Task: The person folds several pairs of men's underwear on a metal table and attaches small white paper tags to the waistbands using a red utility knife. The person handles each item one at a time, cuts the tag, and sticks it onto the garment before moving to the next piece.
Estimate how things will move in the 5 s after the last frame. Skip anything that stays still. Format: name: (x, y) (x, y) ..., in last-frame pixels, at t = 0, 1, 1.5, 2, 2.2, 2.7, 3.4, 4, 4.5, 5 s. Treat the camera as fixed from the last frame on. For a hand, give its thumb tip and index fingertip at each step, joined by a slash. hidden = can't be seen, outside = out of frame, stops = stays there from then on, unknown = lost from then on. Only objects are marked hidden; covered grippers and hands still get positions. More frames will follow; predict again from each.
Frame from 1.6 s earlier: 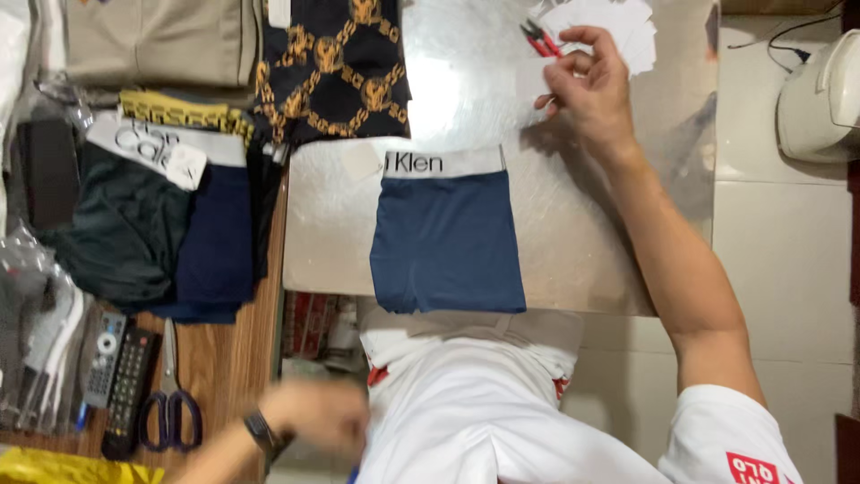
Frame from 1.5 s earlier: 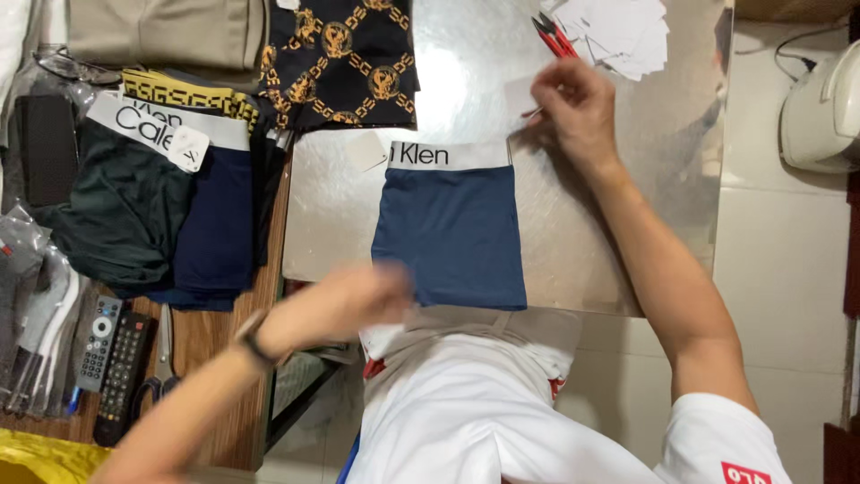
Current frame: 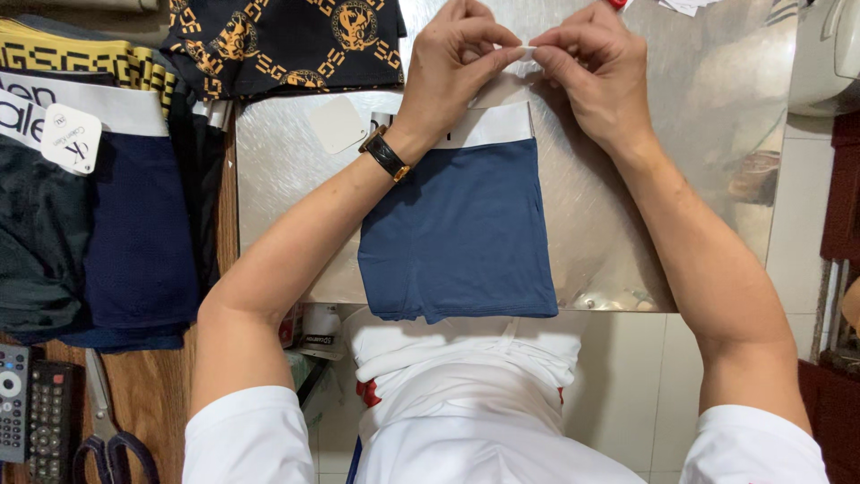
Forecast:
red thread snips: (617, 4) (617, 4) (617, 4) (617, 4) (617, 4) (617, 4) (573, 3) (525, 25) (519, 31) (519, 30)
small white paper tag: (527, 51) (524, 50) (526, 55) (525, 53) (533, 50) outside outside outside outside outside
left hand: (517, 51)/(514, 44) (513, 54)/(517, 45) (508, 45)/(510, 41) (508, 41)/(511, 41) (519, 51)/(521, 26) (495, 19)/(501, 13) (488, 5)/outside outside (495, 3)/(509, 0) (498, 4)/(509, 3)
right hand: (542, 52)/(539, 44) (536, 47)/(532, 48) (555, 35)/(556, 34) (551, 33)/(545, 31) (559, 27)/(554, 27) (586, 23)/(596, 2) (598, 34)/outside (552, 39)/(522, 41) (540, 41)/(510, 43) (537, 40)/(509, 46)

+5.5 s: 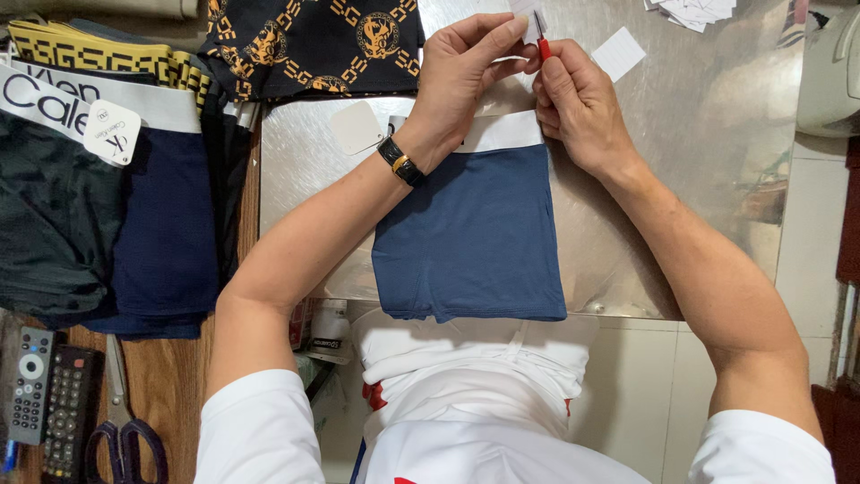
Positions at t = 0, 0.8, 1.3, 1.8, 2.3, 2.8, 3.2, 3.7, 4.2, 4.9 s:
red thread snips: (543, 47) (548, 47) (548, 47) (553, 39) (634, 78) (649, 25) (608, 40) (567, 70) (554, 82) (556, 86)
small white paper tag: (528, 21) (527, 29) (528, 33) (529, 33) (523, 28) (516, 25) (548, 75) (534, 28) (548, 39) (551, 45)
white paper square: (618, 54) (618, 54) (618, 54) (618, 54) (635, 36) (640, 35) stops
left hand: (512, 30)/(524, 27) (523, 45)/(531, 41) (524, 53)/(530, 46) (523, 55)/(527, 52) (521, 53)/(525, 39) (514, 43)/(522, 40) (539, 72)/(546, 68) (521, 38)/(530, 23) (534, 39)/(552, 30) (539, 44)/(550, 37)
right hand: (550, 61)/(523, 73) (554, 60)/(531, 78) (555, 59)/(537, 83) (560, 52)/(539, 69) (608, 86)/(633, 48) (619, 3)/(605, 26) (561, 47)/(562, 52) (580, 52)/(546, 63) (564, 68)/(527, 71) (567, 67)/(530, 80)

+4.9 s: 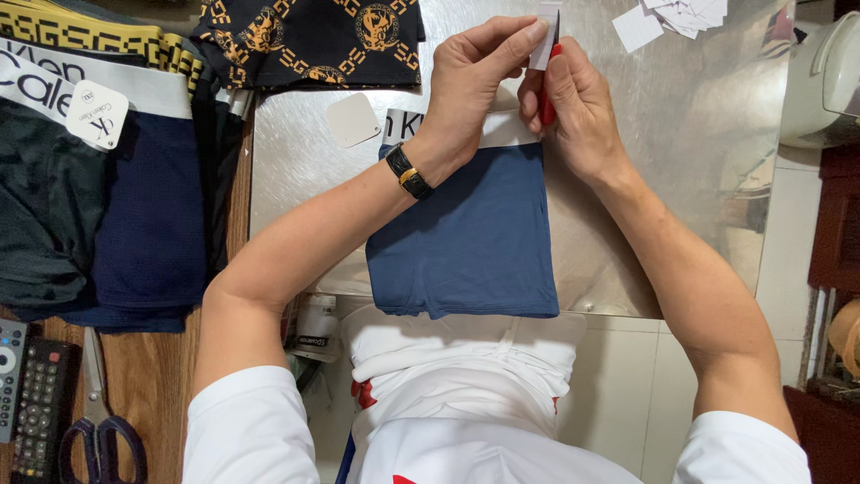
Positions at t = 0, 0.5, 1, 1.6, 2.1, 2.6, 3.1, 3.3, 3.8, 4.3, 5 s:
red thread snips: (551, 74) (554, 72) (560, 73) (563, 76) (609, 39) (586, 45) (551, 74) (555, 73) (555, 72) (582, 47) (581, 55)
small white paper tag: (544, 38) (538, 40) (536, 49) (530, 57) (525, 21) (541, 51) (518, 22) (523, 24) (522, 27) (545, 48) (523, 22)
left hand: (532, 36)/(544, 30) (529, 33)/(541, 27) (535, 35)/(542, 36) (530, 43)/(536, 38) (517, 8)/(531, 19) (526, 40)/(525, 14) (513, 28)/(516, 35) (515, 29)/(522, 33) (517, 32)/(520, 41) (528, 63)/(540, 47) outside/(467, 4)
right hand: (561, 59)/(523, 73) (565, 54)/(537, 84) (569, 52)/(540, 85) (560, 53)/(544, 87) outside/(592, 16) (552, 53)/(557, 60) (566, 45)/(529, 72) (571, 44)/(533, 76) (570, 49)/(535, 81) (558, 49)/(559, 73) (604, 11)/(561, 31)

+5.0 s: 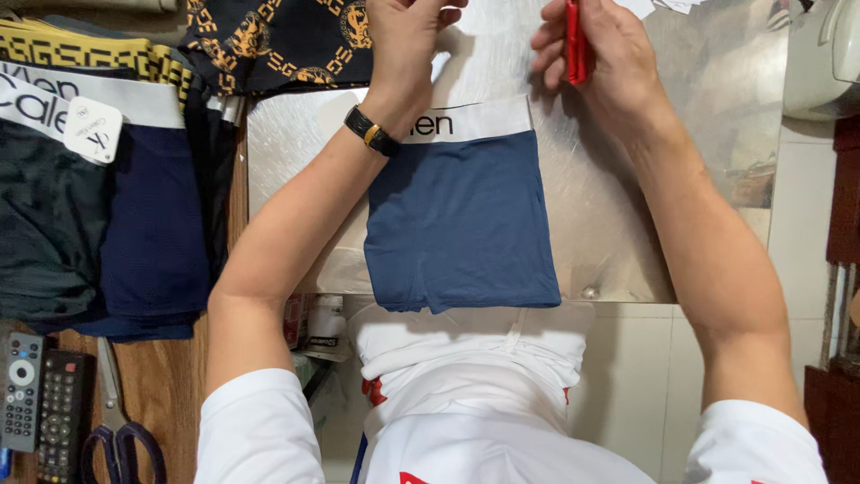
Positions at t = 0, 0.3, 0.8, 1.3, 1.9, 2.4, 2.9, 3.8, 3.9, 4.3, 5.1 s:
red thread snips: (574, 38) outside (512, 22) (508, 11) (532, 33) stops
small white paper tag: (513, 8) outside outside outside outside (492, 11) outside outside outside (489, 10) outside
left hand: outside outside outside outside outside outside/(484, 2) outside outside outside outside/(478, 7) outside
right hand: outside/(552, 15) outside (517, 9)/(494, 33) (515, 9)/(495, 38) (529, 12)/(508, 46) (529, 19)/(511, 52) outside/(509, 30) (530, 5)/(510, 38) (535, 7)/(515, 42) (531, 12)/(515, 49) outside/(508, 32)

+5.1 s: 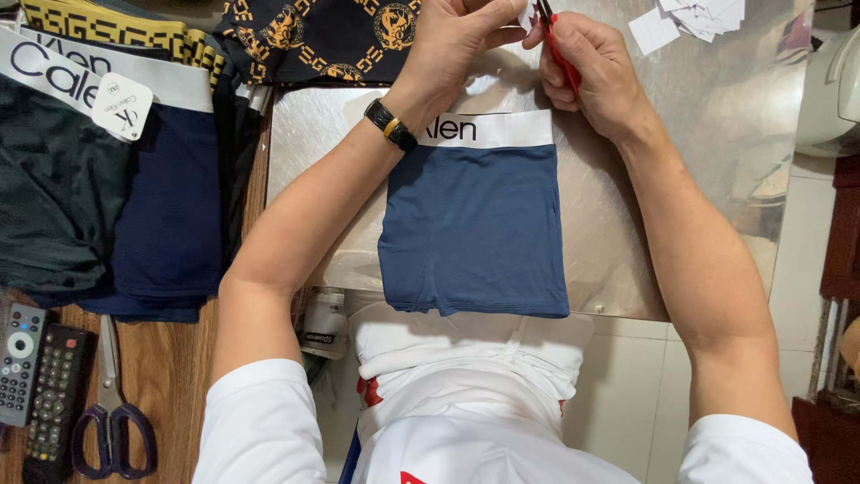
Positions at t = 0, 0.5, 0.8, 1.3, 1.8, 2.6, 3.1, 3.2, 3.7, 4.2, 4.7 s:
red thread snips: (559, 51) (556, 47) (562, 49) (564, 51) (562, 50) (598, 45) (621, 43) stops
small white paper tag: (527, 16) (526, 19) (516, 23) (511, 30) (514, 30) (539, 20) (543, 35) (538, 33) (545, 86) (552, 131) (548, 129)
left hand: outside/(517, 10) (514, 1)/(518, 13) (510, 6)/(507, 26) (511, 6)/(511, 26) (515, 12)/(511, 31) (533, 24)/(527, 24) (535, 34)/(531, 34) (526, 25)/(525, 30) (540, 112)/(531, 78) (529, 140)/(533, 117) (532, 132)/(542, 108)
right hand: (563, 20)/(534, 49) (560, 20)/(536, 51) (566, 27)/(541, 61) (567, 31)/(545, 65) (561, 30)/(542, 67) (557, 24)/(565, 5) (560, 22)/(551, 18) (556, 26)/(550, 19) (581, 38)/(579, 37) (572, 116)/(571, 114) (599, 113)/(598, 104)

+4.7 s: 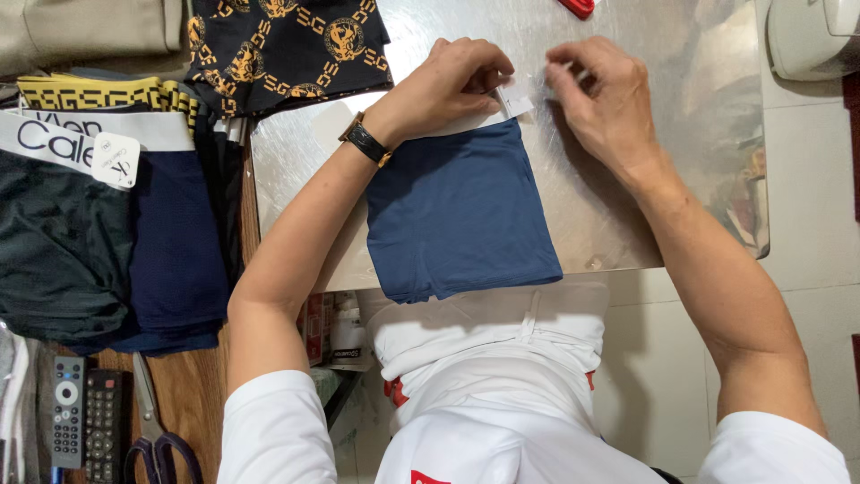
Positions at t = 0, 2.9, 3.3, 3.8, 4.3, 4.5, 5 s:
blue boxer briefs with white waistband: (460, 198) outside stops
black boxer briefs with gold waistband: hidden hidden hidden outside (500, 118) (490, 140) (498, 181)
left hand: (500, 106)/(504, 81) (539, 162)/(533, 100) (545, 163)/(537, 103) (488, 29)/outside (492, 104)/(505, 36) (496, 118)/(523, 44) (416, 202)/(410, 178)
right hand: (560, 73)/(557, 65) outside outside outside (563, 42)/outside (569, 60)/(567, 23) (596, 114)/(612, 78)

